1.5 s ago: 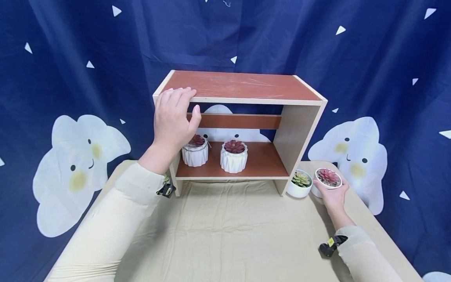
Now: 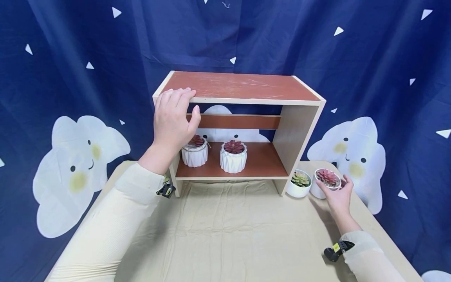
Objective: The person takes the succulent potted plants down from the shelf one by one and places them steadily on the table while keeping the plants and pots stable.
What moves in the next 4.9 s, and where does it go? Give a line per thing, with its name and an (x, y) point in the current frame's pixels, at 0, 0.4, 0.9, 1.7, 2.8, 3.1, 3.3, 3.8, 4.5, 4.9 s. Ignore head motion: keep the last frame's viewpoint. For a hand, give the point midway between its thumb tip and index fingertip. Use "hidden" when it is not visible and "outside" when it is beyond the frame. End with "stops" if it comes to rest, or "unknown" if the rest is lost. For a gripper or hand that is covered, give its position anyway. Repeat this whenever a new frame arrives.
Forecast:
right hand: (333, 178) (334, 176) (334, 173) (332, 167) (331, 152) (329, 147) (327, 144) (325, 135) (325, 124) (324, 118)

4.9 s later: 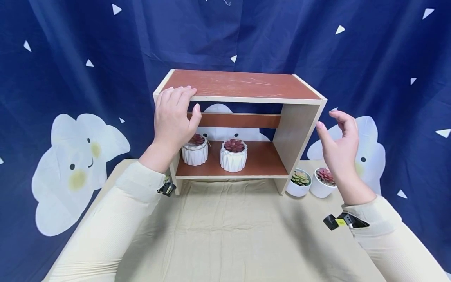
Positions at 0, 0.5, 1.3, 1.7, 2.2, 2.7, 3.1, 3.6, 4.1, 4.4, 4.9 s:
right hand: (325, 117) (324, 110) (314, 101) (301, 97) (292, 95) (287, 93) (285, 96) (285, 101) stops

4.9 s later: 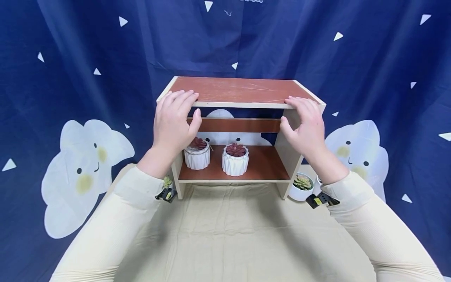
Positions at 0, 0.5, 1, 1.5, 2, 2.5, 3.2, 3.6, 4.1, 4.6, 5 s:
left hand: (196, 101) (192, 103) (192, 112) (197, 124) (200, 132) (201, 142) (200, 151) (199, 154) (195, 151) (193, 147) (193, 146)

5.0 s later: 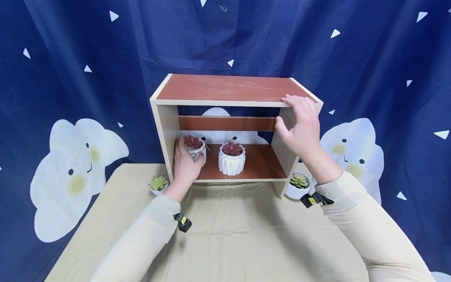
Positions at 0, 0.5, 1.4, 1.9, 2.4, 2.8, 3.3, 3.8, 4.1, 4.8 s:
left hand: (189, 145) (188, 143) (190, 142) (192, 143) (193, 144) (194, 145) (194, 147) (195, 149) (195, 150) (196, 153)

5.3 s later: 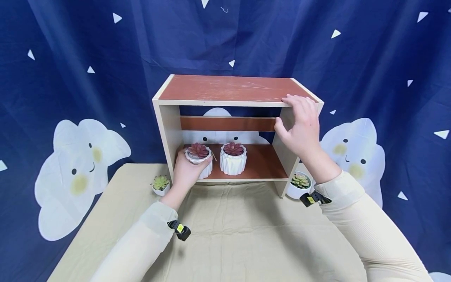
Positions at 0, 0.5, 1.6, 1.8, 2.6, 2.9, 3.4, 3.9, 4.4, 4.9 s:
red succulent in ribbed white pot with twine: (199, 161) (199, 163) (198, 170) (197, 171) (193, 177) (188, 179) (183, 182) (179, 185) (174, 186) (167, 188)
left hand: (197, 155) (197, 157) (196, 162) (195, 164) (191, 171) (187, 173) (181, 175) (177, 178) (173, 179) (164, 181)

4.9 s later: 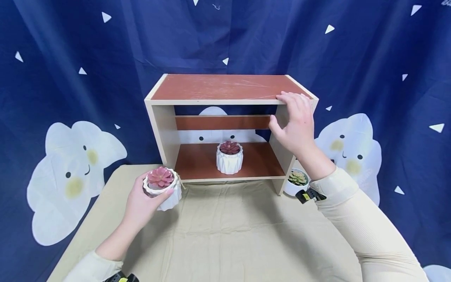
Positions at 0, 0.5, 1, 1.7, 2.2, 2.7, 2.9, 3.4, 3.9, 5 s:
red succulent in ribbed white pot with twine: (163, 189) (153, 188) (144, 185) (134, 182) (130, 181) (128, 180) (127, 179) (127, 180) stops
left hand: (160, 182) (150, 181) (141, 178) (128, 174) (123, 174) (123, 173) (122, 172) (122, 173) (122, 174) (126, 174)

